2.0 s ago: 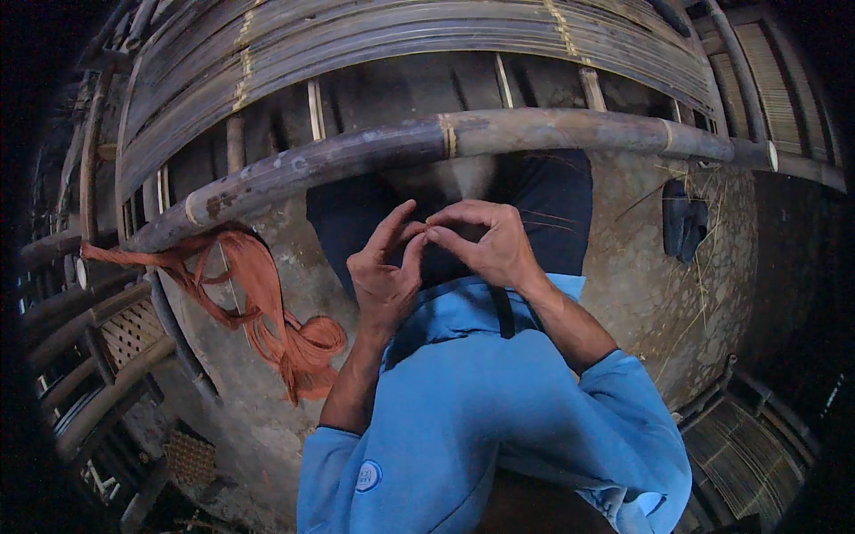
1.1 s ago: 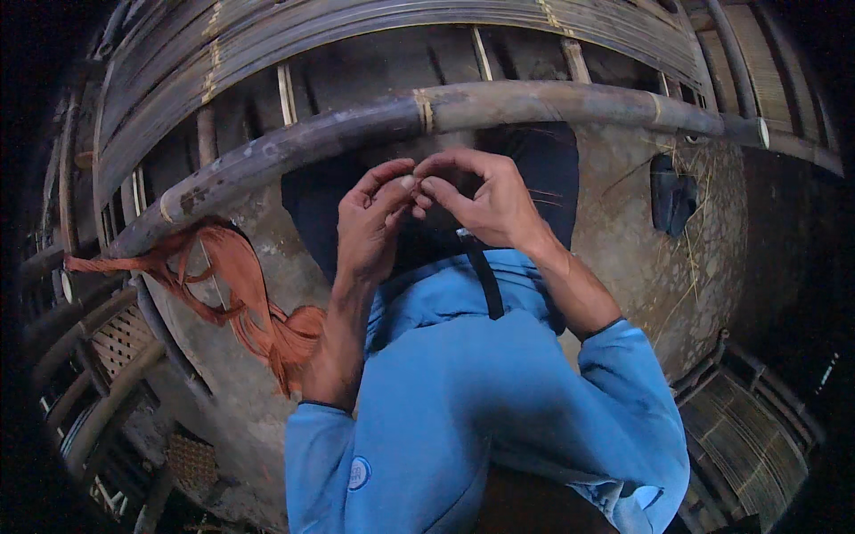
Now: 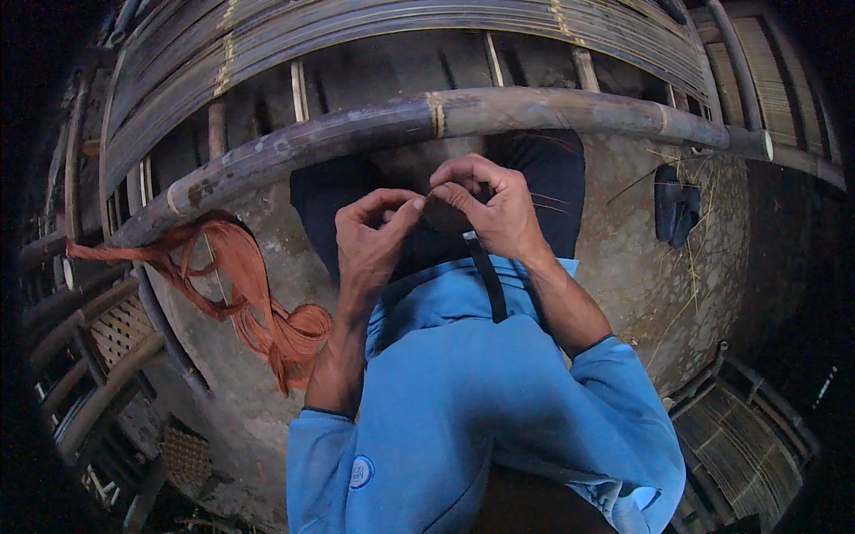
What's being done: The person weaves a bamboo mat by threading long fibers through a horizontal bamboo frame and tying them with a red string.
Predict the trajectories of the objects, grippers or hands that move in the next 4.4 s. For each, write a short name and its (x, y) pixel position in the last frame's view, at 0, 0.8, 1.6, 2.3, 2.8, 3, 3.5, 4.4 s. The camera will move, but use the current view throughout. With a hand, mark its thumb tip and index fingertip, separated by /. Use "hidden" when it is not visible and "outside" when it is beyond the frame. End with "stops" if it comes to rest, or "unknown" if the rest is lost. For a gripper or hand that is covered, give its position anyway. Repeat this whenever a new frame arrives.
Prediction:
thin red string: (427, 196) (419, 203) (417, 202) (419, 194) (414, 204) (417, 215) (409, 214) hidden
left hand: (417, 205)/(416, 203) (412, 207)/(410, 207) (410, 203)/(415, 190) (409, 206)/(399, 179) (404, 206)/(410, 192) (408, 217)/(414, 205) (399, 216)/(400, 214) (145, 196)/(145, 197)
right hand: (439, 192)/(438, 181) (436, 213)/(428, 191) (425, 212)/(424, 201) (433, 202)/(430, 190) (428, 213)/(421, 200) (430, 213)/(423, 200) (421, 214)/(413, 203) (171, 188)/(170, 172)

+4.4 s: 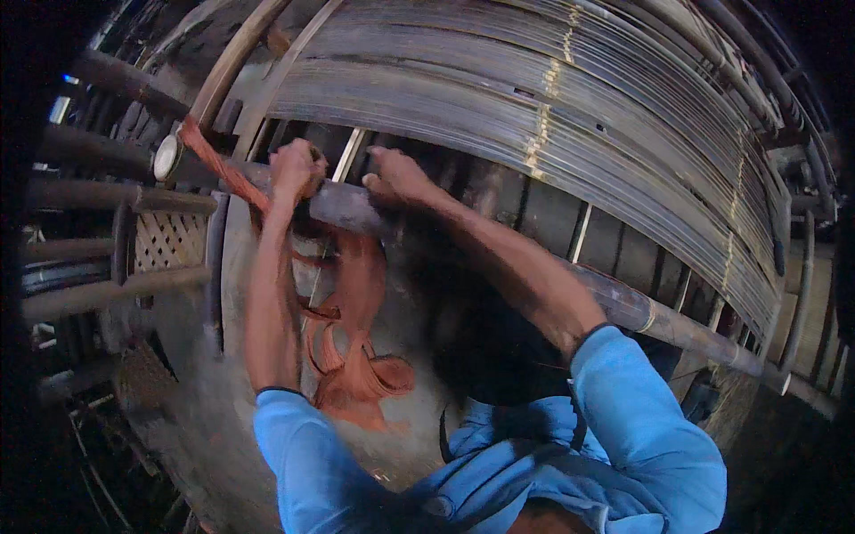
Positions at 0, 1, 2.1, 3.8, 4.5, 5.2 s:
thin red string: hidden (349, 245) (364, 255) (354, 234) (351, 248) (355, 230)
left hand: (321, 156)/(315, 155) (352, 275)/(365, 256) (357, 255)/(368, 255) (350, 244)/(343, 232) (343, 244)/(342, 233) (341, 231)/(349, 229)
right hand: (364, 179)/(366, 159) (381, 259)/(369, 247) (405, 270)/(388, 249) (364, 240)/(358, 237) (362, 253)/(356, 235) (365, 225)/(364, 218)

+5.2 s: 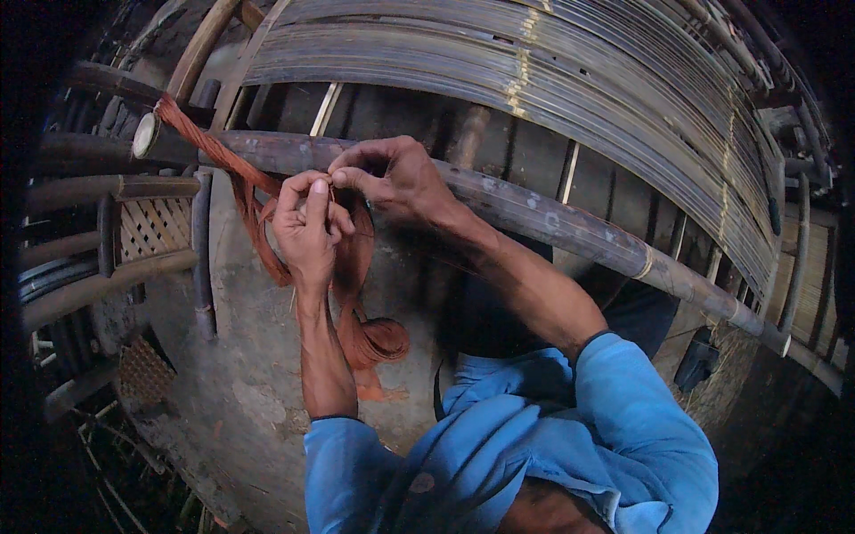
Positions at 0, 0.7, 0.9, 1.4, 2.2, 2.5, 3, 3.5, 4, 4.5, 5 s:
thin red string: (330, 179) (332, 177) (321, 182) (259, 139) hidden hidden (262, 113) (331, 139) (329, 133) hidden hidden
left hand: (316, 181)/(324, 179) (331, 188)/(322, 178) (309, 186)/(306, 181) (193, 156)/(195, 167) (63, 173)/(85, 213) unknown
right hand: (340, 172)/(339, 167) (335, 179)/(331, 182) (336, 174)/(337, 176) (319, 114)/(331, 114) (335, 122)/(334, 123) (293, 128)/(317, 143) (281, 93)/(289, 118) (345, 137)/(381, 129) (344, 147)/(370, 137) (307, 158)/(328, 165) (539, 322)/(550, 279)

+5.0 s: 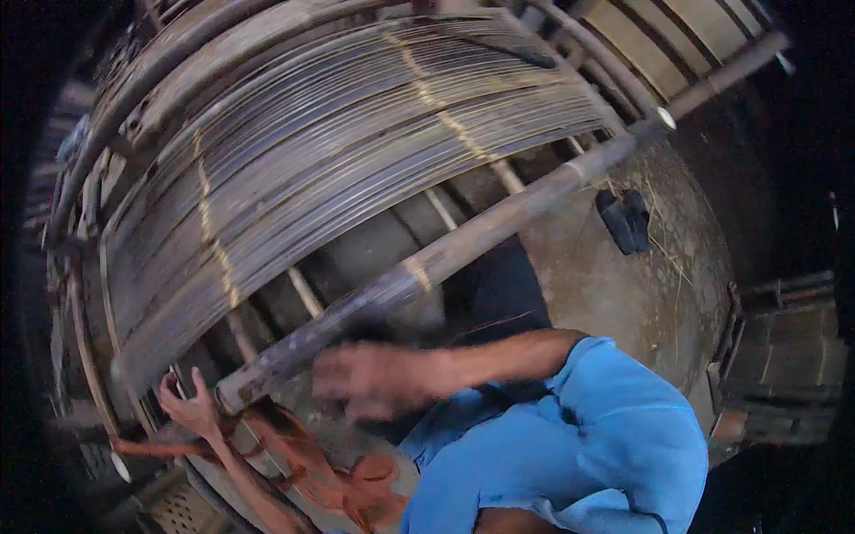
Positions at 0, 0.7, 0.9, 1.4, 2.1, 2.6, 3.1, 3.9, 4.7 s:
long thin bamboo slat: hidden (336, 259) (343, 259) (276, 289) (296, 322) (320, 304) (381, 273) (433, 240) (388, 279)
left hand: (188, 371)/(165, 373) (248, 323)/(230, 323) (255, 325)/(236, 323) (164, 370)/(156, 374) (182, 392)/(181, 398) (204, 363)/(192, 366) (300, 324)/(275, 320) (291, 327)/(273, 341) (290, 326)/(274, 334)
right hand: (361, 415)/(327, 391) (438, 209)/(445, 191) (448, 210)/(462, 193) (346, 256)/(350, 237) (364, 281)/(371, 267) (401, 246)/(415, 237) (445, 230)/(467, 218) (473, 213)/(492, 204) (480, 208)/(496, 205)

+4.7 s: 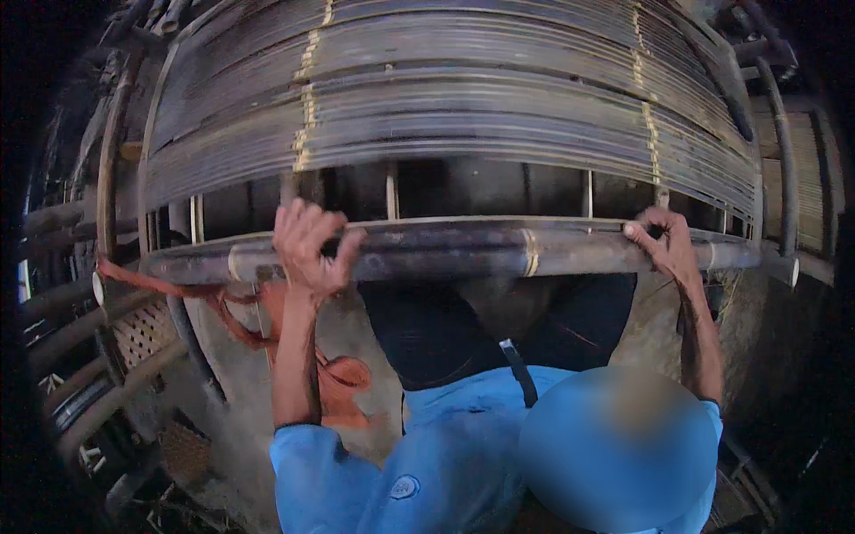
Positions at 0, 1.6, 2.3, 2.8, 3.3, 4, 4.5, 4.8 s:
long thin bamboo slat: (488, 220) (523, 215) (309, 250) (268, 256) (243, 259) (243, 259) (243, 259) (286, 239)
left hand: (362, 228)/(338, 226) (339, 209)/(303, 184) (194, 383)/(196, 390) (122, 408)/(114, 393) (205, 206)/(202, 201) (176, 273)/(158, 238) (179, 484)/(188, 482) (225, 448)/(221, 455)
right hand: (627, 228)/(639, 233) (719, 244)/(717, 218) (486, 200)/(489, 159) (335, 207)/(341, 192) (233, 213)/(238, 197) (172, 250)/(180, 248) (188, 203)/(199, 188) (223, 231)/(244, 219)

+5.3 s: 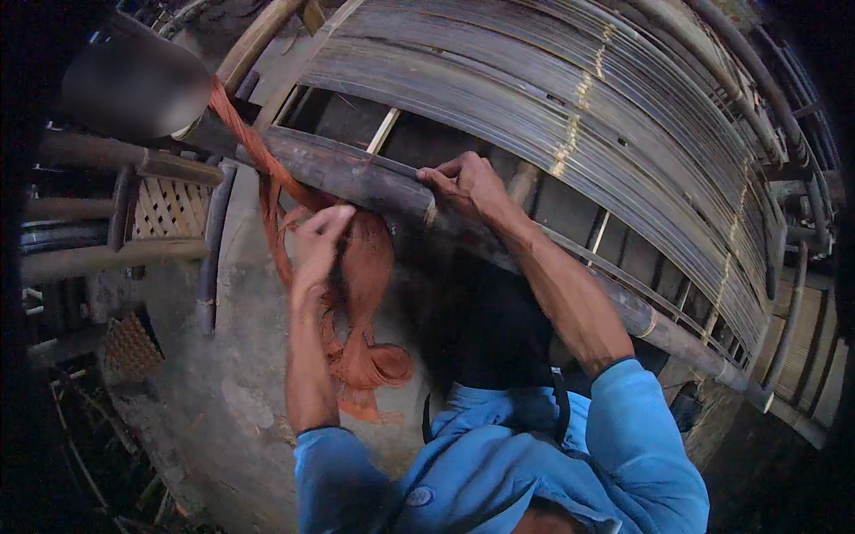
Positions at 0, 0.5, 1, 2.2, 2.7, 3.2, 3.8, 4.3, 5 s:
thin red string: (363, 171) (356, 161) (343, 183) (362, 156) (362, 156) (362, 156) (362, 156) (362, 156) (294, 179)
long thin bamboo slat: (514, 216) (522, 217) (500, 203) stops
long thin bamboo slat: hidden hidden hidden (493, 190) (500, 200) (495, 203) (507, 212) (538, 222) (512, 198)
left hand: (340, 207)/(345, 216) (232, 205)/(254, 252) (226, 266)/(244, 296) (331, 102)/(320, 114) (340, 113)/(320, 126) (338, 113)/(318, 134) (333, 123)/(320, 124) (316, 127)/(276, 136) (112, 294)/(118, 296)
right hand: (422, 175)/(436, 179) (421, 171)/(436, 181) (485, 183)/(487, 170) (565, 238)/(558, 215) (549, 233)/(545, 221) (589, 253)/(589, 242) (586, 235)/(585, 228) (574, 235)/(581, 228) (559, 209)/(566, 198)

